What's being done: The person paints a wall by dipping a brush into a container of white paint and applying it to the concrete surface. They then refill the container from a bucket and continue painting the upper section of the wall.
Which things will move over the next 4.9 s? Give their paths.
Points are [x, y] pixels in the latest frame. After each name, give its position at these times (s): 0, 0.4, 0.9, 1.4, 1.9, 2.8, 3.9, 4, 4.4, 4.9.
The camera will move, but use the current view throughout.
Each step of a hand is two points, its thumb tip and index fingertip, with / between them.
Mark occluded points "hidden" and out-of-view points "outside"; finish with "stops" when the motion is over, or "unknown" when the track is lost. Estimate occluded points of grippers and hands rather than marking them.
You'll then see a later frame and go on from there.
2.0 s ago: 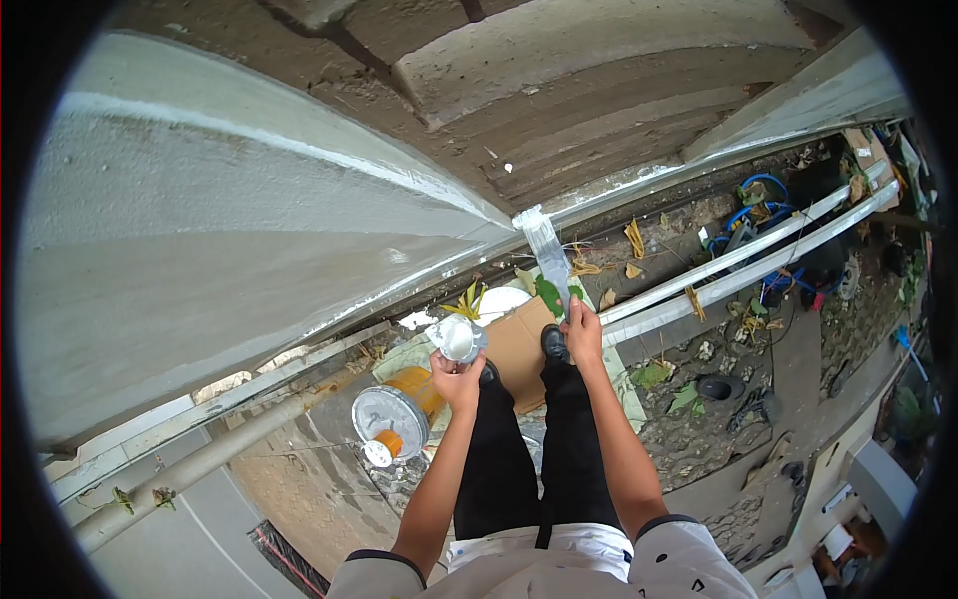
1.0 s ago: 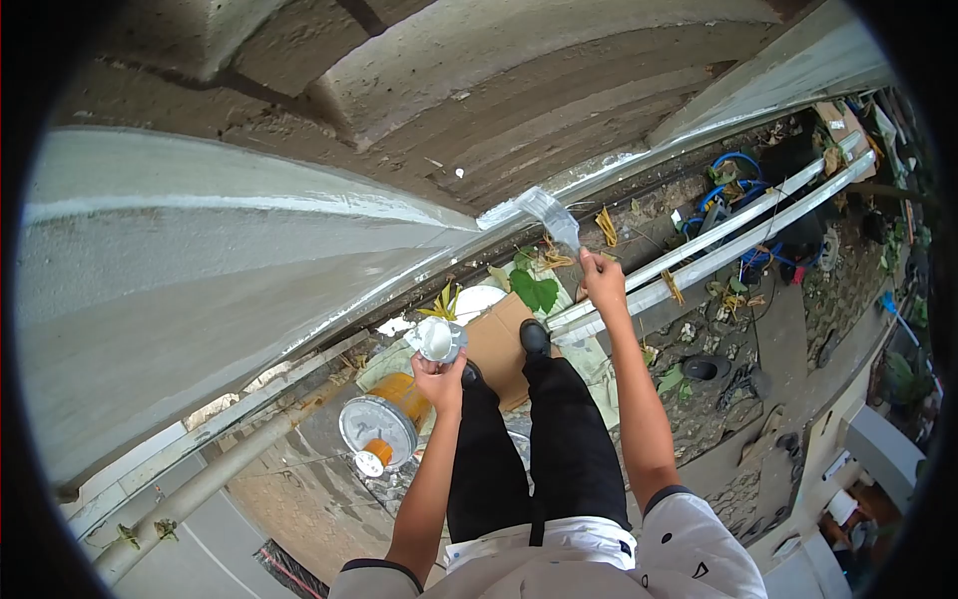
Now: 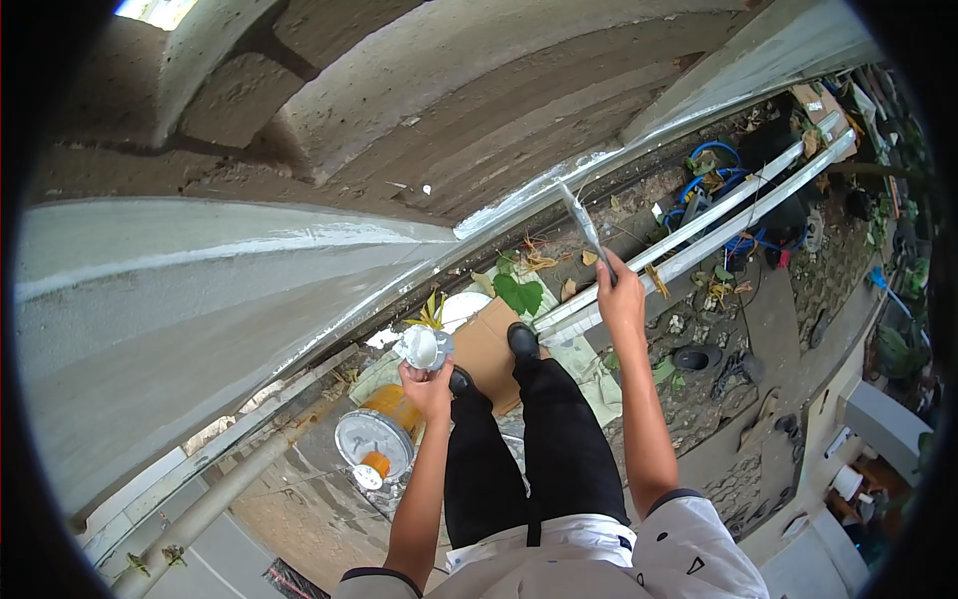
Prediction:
gray-handled paintbrush: [585, 226] [631, 178] [552, 226] [612, 176] [507, 238] [550, 216] [601, 194] [590, 208] [574, 216] [628, 181]
right hand: [602, 264]/[604, 253] [634, 210]/[638, 189] [571, 262]/[571, 240] [618, 209]/[621, 193] [536, 249]/[539, 248] [555, 256]/[560, 234] [611, 232]/[610, 210] [604, 245]/[602, 222] [582, 251]/[582, 230] [634, 222]/[635, 201]

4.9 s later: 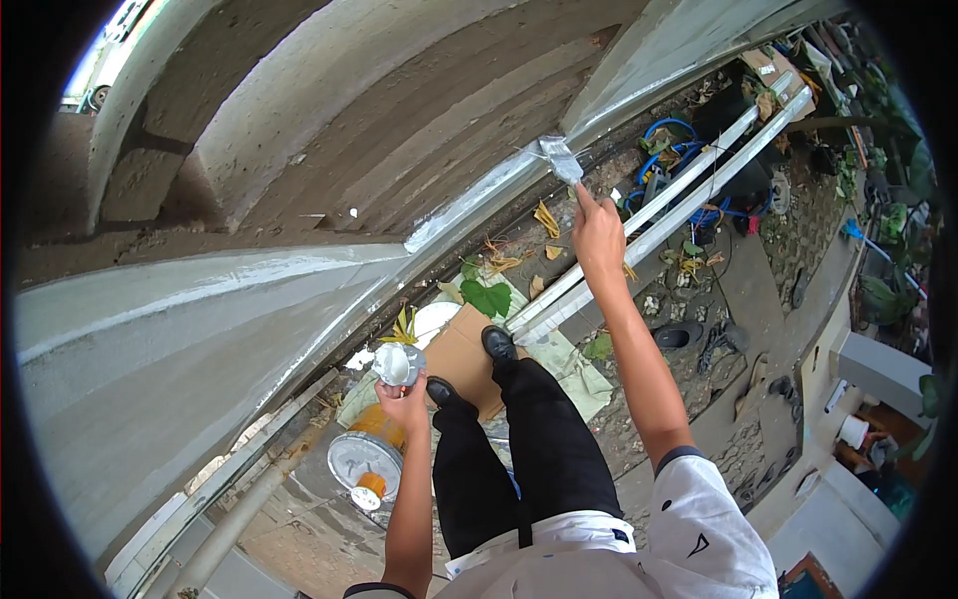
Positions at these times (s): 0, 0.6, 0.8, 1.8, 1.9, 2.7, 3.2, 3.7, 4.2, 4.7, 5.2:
gray-handled paintbrush: [569, 171] [566, 173] [565, 166] [520, 419] [531, 466] [295, 592] outside [280, 584] [274, 577] outside outside
small plastic paint cup: [398, 365] [404, 368] [406, 368] [376, 383] [373, 390] [284, 509] [282, 518] [258, 513] [225, 526] [223, 532] [247, 529]
left hand: [421, 372]/[387, 368] [426, 374]/[393, 370] [429, 374]/[395, 369] [398, 390]/[357, 375] [397, 402]/[356, 381] [307, 517]/[266, 508] [302, 522]/[261, 518] [287, 524]/[244, 511] [250, 529]/[203, 530] [253, 535]/[208, 543] [277, 531]/[229, 542]
right hand: [581, 211]/[579, 189] [579, 212]/[576, 187] [583, 212]/[576, 183] [547, 439]/[550, 411] [564, 472]/[572, 446] outside outside outside outside/[347, 591] unknown

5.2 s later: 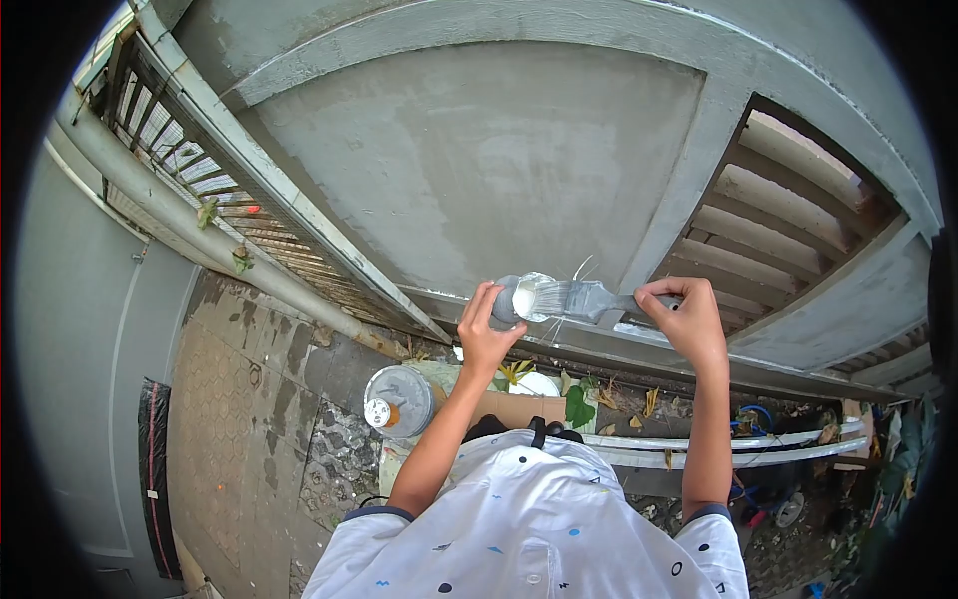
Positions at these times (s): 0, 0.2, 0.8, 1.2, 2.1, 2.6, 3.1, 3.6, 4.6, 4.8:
gray-handled paintbrush: [596, 301] [574, 303] [556, 292] [565, 261] outside outside outside [285, 20] outside outside
small plastic paint cup: [518, 299] [518, 304] [509, 279] [511, 239] [359, 114] [358, 200] [376, 245] [397, 256] [384, 269] [385, 267]
left hand: [517, 320]/[499, 289] [521, 325]/[506, 292] [512, 300]/[493, 268] [515, 265]/[493, 232] [362, 139]/[348, 116] [360, 224]/[348, 197] [375, 268]/[363, 236] [396, 281]/[385, 247] [384, 293]/[371, 261] [387, 291]/[375, 260]
right hand: [642, 295]/[647, 294] [613, 299]/[615, 295] [591, 315]/[603, 311] [580, 310]/[606, 293] outside unknown

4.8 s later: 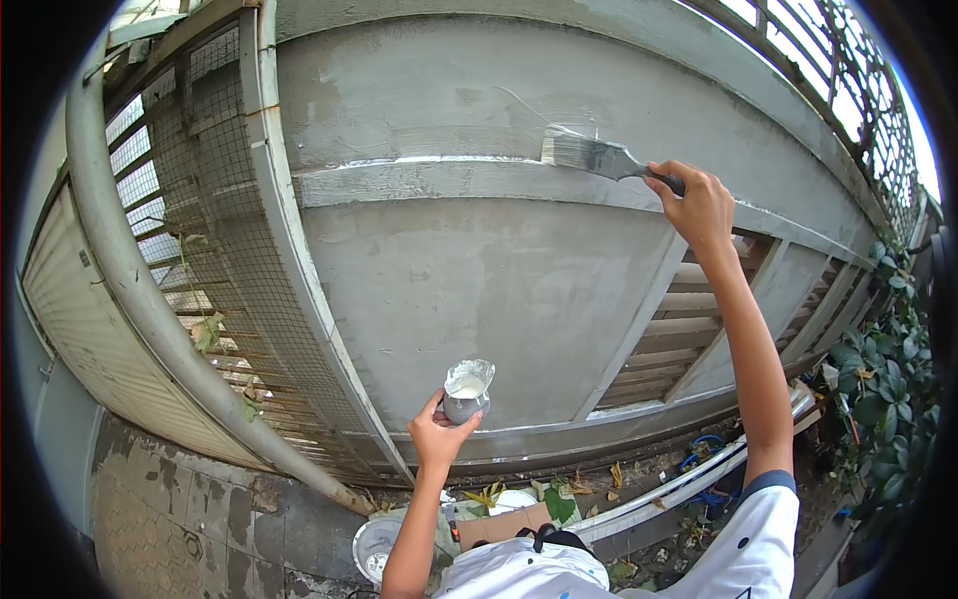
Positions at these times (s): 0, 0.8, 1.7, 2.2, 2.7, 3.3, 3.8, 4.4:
gray-handled paintbrush: [615, 162] [561, 144] [636, 168] [698, 173] [586, 155] [692, 151] [737, 195] [727, 186]
small plastic paint cup: [465, 392] [471, 402] [480, 405] [487, 402] [481, 402] [482, 402] [497, 401] [527, 395]
left hand: [477, 413]/[447, 389] [482, 420]/[452, 398] [492, 425]/[464, 402] [498, 420]/[469, 397] [490, 421]/[462, 400] [493, 421]/[466, 398] [507, 417]/[482, 397] [537, 412]/[509, 392]
right hand: [651, 178]/[655, 169] [608, 142]/[611, 137] [678, 172]/[689, 182] [738, 184]/[744, 183] [636, 158]/[637, 157] [721, 170]/[728, 164] [760, 209]/[767, 206] [755, 194]/[763, 193]

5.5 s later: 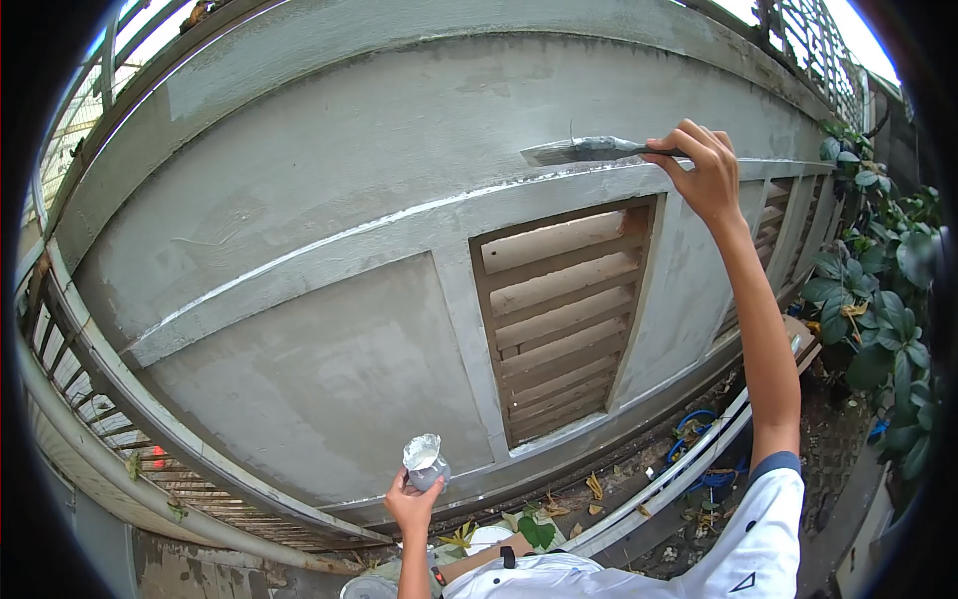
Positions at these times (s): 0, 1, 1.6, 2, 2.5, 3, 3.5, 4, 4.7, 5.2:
gray-handled paintbrush: [606, 148] [661, 135] [529, 154] [417, 182] [474, 155] [531, 155] [663, 143] [710, 125] [647, 138] [633, 138]
small plastic paint cup: [425, 464] [438, 461] [409, 474] [388, 485] [380, 491] [379, 488] [409, 469] [437, 460] [451, 453] [454, 456]
left hand: [439, 478]/[408, 464] [452, 474]/[422, 462] [422, 489]/[396, 473] [400, 501]/[376, 483] [389, 508]/[367, 489] [390, 503]/[367, 485] [420, 483]/[393, 467] [450, 473]/[423, 459] [463, 468]/[437, 453] [466, 470]/[439, 457]
right hand: [650, 154]/[661, 145] [697, 119]/[696, 116] [571, 117]/[569, 129] [460, 138]/[465, 154] [520, 122]/[516, 116] [575, 130]/[576, 121] [696, 121]/[693, 121] [738, 106]/[735, 107] [676, 113]/[680, 120] [671, 127]/[675, 121]

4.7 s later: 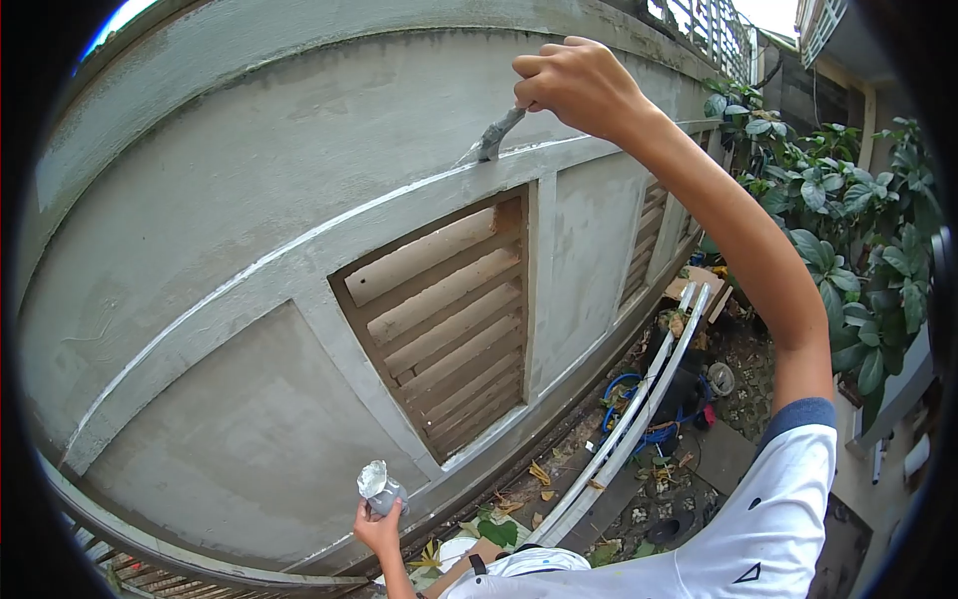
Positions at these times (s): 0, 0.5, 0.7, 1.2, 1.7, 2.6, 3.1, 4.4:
gray-handled paintbrush: [503, 127] [490, 130] [547, 122] [613, 109] [549, 125] [624, 114] [449, 70] outside
small plastic paint cup: [380, 490] [384, 492] [377, 499] [379, 510] [381, 504] [373, 514] [361, 521] [367, 560]
left hand: [397, 501]/[368, 492] [400, 503]/[371, 496] [393, 509]/[364, 503] [395, 519]/[365, 512] [397, 514]/[367, 506] [390, 524]/[359, 518] [378, 532]/[351, 524] [379, 572]/[359, 551]
right hand: [535, 94]/[539, 102] [533, 111]/[536, 104] [582, 112]/[588, 105] [636, 93]/[634, 99] [582, 98]/[586, 105] [638, 119]/[646, 114] [497, 70]/[511, 62] outside

